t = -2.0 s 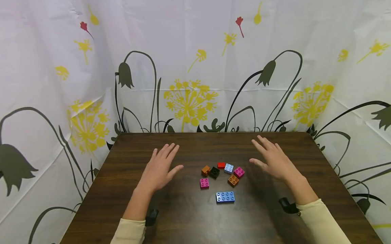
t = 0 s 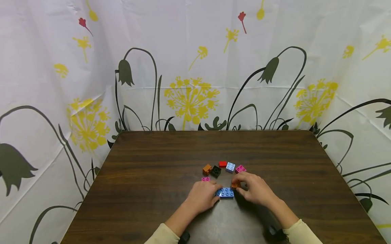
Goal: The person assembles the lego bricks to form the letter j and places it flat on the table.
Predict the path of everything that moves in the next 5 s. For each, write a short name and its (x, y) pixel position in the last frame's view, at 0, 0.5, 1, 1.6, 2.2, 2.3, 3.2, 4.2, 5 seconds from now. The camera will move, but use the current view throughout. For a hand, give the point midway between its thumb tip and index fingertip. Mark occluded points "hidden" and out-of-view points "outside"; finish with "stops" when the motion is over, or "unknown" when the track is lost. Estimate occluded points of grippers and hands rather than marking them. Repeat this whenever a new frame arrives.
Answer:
pink square lego brick: (205, 180) (205, 180) (205, 180) (208, 182) (206, 181) (207, 182) (214, 186) stops
left hand: (214, 192) (214, 190) (214, 191) (205, 181) (201, 180) (202, 180) (210, 185) (212, 187) (213, 187)

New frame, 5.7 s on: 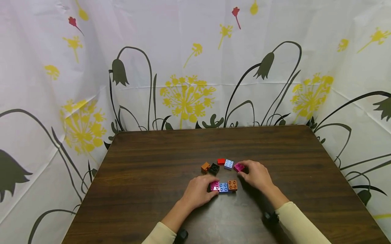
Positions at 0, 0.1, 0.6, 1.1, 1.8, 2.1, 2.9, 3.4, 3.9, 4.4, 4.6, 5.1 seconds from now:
pink square lego brick: (239, 167) (239, 167) (239, 167) (238, 168) (233, 183) stops
right hand: (230, 168) (230, 169) (230, 168) (228, 170) (224, 183) (224, 182) (223, 183) (223, 183) (224, 183) (223, 182) (223, 175) (222, 164)

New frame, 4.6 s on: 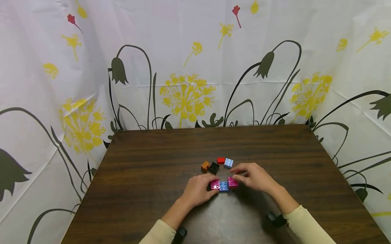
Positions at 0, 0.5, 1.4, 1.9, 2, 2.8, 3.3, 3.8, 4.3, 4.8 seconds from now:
light blue square lego brick: (229, 163) (229, 163) (230, 163) (233, 164) (233, 166) (234, 178) stops
right hand: (223, 174) (222, 163) (222, 164) (226, 167) (226, 169) (227, 180) stops

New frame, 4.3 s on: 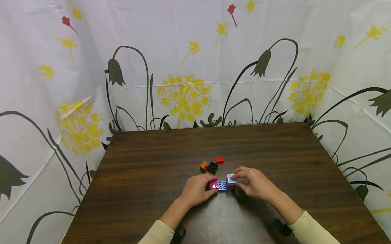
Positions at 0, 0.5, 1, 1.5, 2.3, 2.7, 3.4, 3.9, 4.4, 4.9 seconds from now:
black square lego brick: (212, 167) (212, 167) (212, 167) (212, 167) (215, 167) (221, 162) (235, 159) (236, 169) (233, 175) (232, 177)
right hand: (225, 181) (224, 181) (216, 166) (206, 166) (206, 165) (211, 161) (226, 159) (226, 168) (222, 174) (223, 177)

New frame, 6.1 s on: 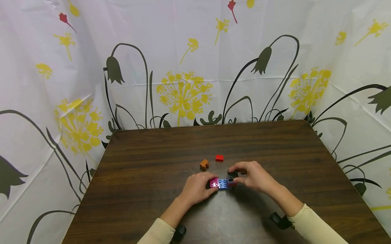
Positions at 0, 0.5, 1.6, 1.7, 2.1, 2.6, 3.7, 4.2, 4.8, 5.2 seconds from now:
orange square lego brick: (204, 164) (204, 164) (204, 164) (204, 164) (203, 164) (204, 164) (214, 156) (232, 164) (234, 171) (233, 172)
right hand: (223, 176) (221, 172) (200, 162) (198, 161) (193, 163) (196, 165) (205, 155) (221, 163) (224, 171) (224, 172)

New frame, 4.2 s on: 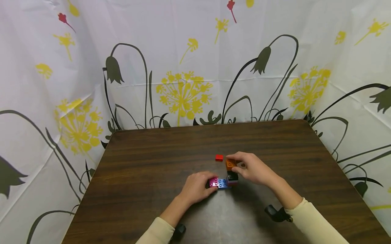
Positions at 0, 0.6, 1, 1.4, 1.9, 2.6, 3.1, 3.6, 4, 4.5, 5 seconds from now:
long blue lego brick: (222, 184) (222, 184) (222, 184) (222, 184) (222, 184) (222, 184) (222, 184) (223, 184) (222, 185) (217, 193) (215, 194)
pink square lego brick: (213, 182) (213, 182) (213, 182) (214, 183) (214, 182) (214, 182) (214, 182) (214, 182) (213, 182) (208, 187) (206, 187)
pink square lego brick: (232, 184) (232, 184) (232, 184) (232, 184) (232, 184) (232, 184) (232, 184) (232, 184) (231, 183) (226, 182) (223, 181)
light blue square lego brick: (233, 182) (233, 182) (233, 182) (233, 182) (233, 182) (233, 182) (233, 182) (232, 182) (231, 180) (225, 176) (223, 176)
black square lego brick: (232, 176) (232, 176) (232, 176) (232, 176) (232, 176) (232, 176) (232, 176) (233, 178) (232, 176) (225, 171) (222, 170)
orange square lego brick: (232, 164) (233, 171) (233, 172) (232, 172) (233, 172) (234, 172) (233, 172) (233, 172) (232, 169) (224, 164) (221, 164)
left hand: (211, 181) (211, 181) (211, 181) (210, 181) (211, 181) (211, 181) (211, 181) (210, 182) (209, 181) (203, 186) (200, 186)
right hand: (221, 162) (224, 170) (223, 171) (223, 172) (223, 172) (225, 172) (223, 172) (224, 172) (224, 168) (217, 162) (215, 162)

